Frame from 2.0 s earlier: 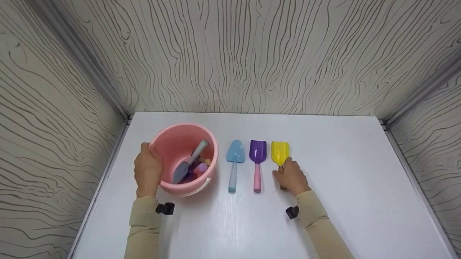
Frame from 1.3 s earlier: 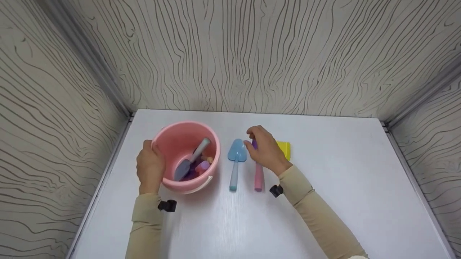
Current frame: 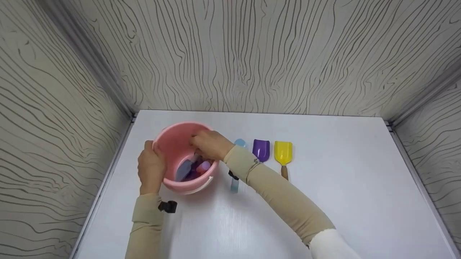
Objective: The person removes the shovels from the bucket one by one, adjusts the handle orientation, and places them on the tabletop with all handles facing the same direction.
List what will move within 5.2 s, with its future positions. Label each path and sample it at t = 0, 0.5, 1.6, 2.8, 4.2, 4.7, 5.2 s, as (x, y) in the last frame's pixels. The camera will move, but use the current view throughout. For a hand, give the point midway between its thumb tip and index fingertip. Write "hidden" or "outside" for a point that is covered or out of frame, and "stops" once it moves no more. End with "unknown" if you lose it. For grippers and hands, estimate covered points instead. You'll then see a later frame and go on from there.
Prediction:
light blue rounded shovel: (192, 161) (191, 162) (189, 158) (190, 149) (231, 135) (247, 135) (262, 140)
right hand: (201, 155) (199, 161) (200, 161) (204, 156) (243, 144) (259, 145) (273, 150)

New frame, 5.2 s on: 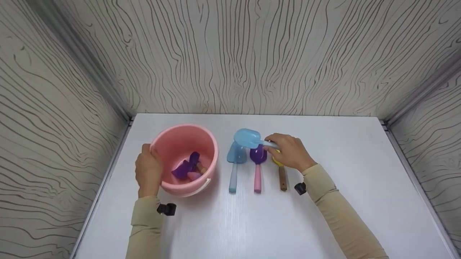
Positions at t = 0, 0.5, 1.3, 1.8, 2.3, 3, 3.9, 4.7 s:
light blue rounded shovel: (259, 142) (274, 147) (295, 152) (303, 157) (306, 161) (304, 163) (302, 158) (300, 167)
right hand: (270, 151) (283, 157) (304, 164) (311, 169) (312, 174) (311, 176) (306, 171) (261, 125)

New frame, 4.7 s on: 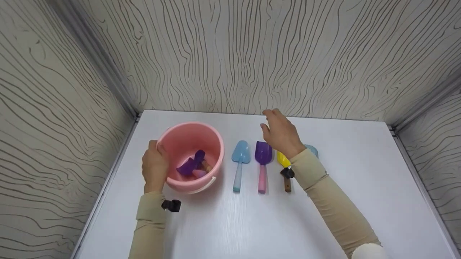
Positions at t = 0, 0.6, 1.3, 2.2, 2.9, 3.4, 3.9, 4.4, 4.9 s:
purple shovel with pink handle: (192, 170) (192, 170) (192, 170) (184, 171) (184, 166) (190, 162) (198, 151) (220, 138) (253, 138)
right hand: (267, 126) (216, 142) (196, 171) (198, 178) (199, 181) (203, 171) (210, 162) (228, 150) (259, 148)

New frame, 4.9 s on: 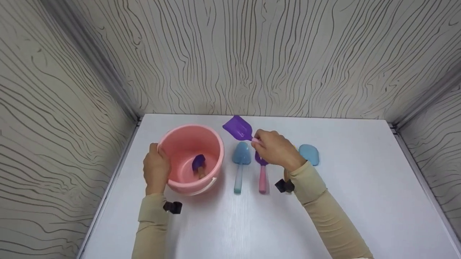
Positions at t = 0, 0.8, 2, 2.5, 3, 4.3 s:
purple shovel with pink handle: (251, 139) (292, 145) (328, 166) (333, 170) stops
right hand: (258, 149) (299, 156) (331, 175) (338, 179) stops

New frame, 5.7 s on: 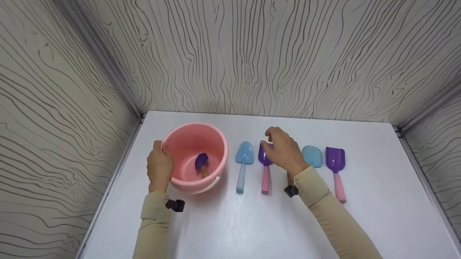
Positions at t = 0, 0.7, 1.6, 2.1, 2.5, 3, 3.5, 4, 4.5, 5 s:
dark blue shovel with wooden handle: (202, 165) (202, 165) (202, 165) (199, 164) (197, 164) (194, 163) (193, 162) (196, 152) (203, 145) (214, 143)
right hand: (269, 145) (221, 149) (203, 162) (196, 172) (204, 179) (206, 178) (204, 176) (205, 166) (211, 158) (220, 152)

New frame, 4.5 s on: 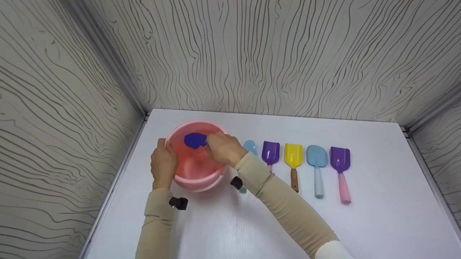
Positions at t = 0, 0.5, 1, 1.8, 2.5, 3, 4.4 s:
dark blue shovel with wooden handle: (206, 143) (217, 141) (242, 140) (281, 143) (323, 147) (349, 157) hidden
right hand: (214, 156) (223, 150) (246, 152) (285, 153) (327, 157) (354, 167) unknown

